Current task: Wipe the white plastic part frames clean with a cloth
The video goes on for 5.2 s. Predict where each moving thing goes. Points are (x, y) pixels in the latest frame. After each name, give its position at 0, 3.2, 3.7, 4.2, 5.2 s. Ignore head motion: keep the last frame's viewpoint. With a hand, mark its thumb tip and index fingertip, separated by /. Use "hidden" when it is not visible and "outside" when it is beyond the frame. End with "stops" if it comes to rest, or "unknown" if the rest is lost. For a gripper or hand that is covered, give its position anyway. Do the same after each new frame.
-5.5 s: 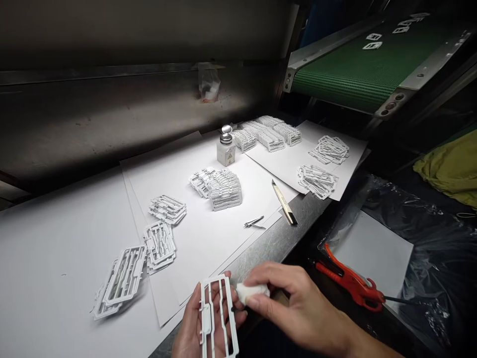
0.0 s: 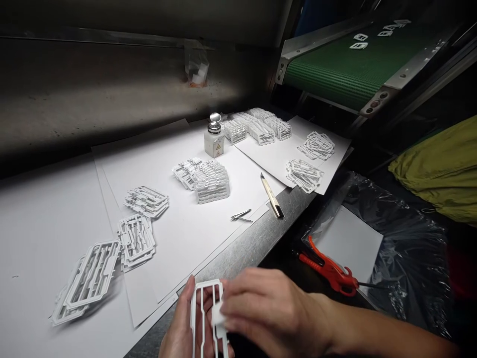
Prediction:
small stack of white plastic frames: (208, 320) (193, 299) (189, 300) (185, 301) (185, 292)
folded white cloth: (220, 316) (252, 319) (219, 303) (226, 333) (225, 304)
right hand: (232, 322)/(225, 314) (231, 300)/(238, 296) (221, 314)/(215, 300) (222, 346)/(216, 330) (230, 318)/(221, 313)

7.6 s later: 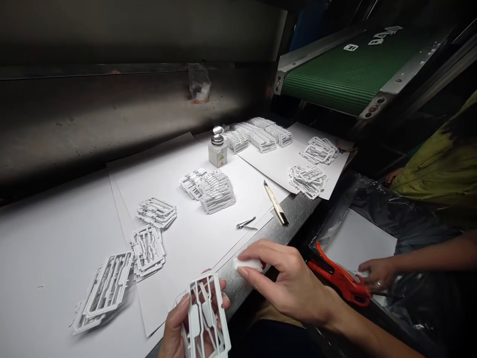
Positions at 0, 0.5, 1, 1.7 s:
folded white cloth: (248, 265) (241, 327) (244, 314) (225, 357)
right hand: (248, 271)/(241, 261) (237, 341)/(228, 326) (248, 323)/(236, 315) (217, 338)/(221, 357)

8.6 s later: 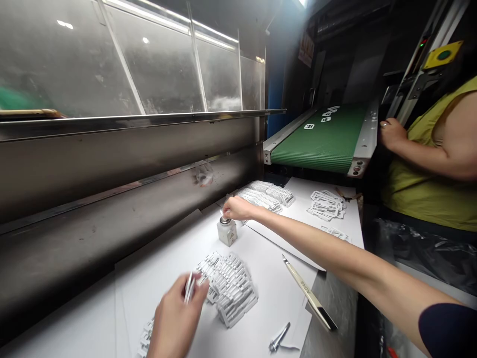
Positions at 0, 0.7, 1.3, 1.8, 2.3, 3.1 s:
small stack of white plastic frames: (190, 287) (221, 217) (220, 220) (221, 225) (220, 221) (207, 280)
left hand: (210, 263)/(204, 264) (231, 217)/(225, 218) (231, 219)/(225, 218) (231, 224)/(222, 220) (230, 218)/(223, 218) (210, 279)/(211, 278)

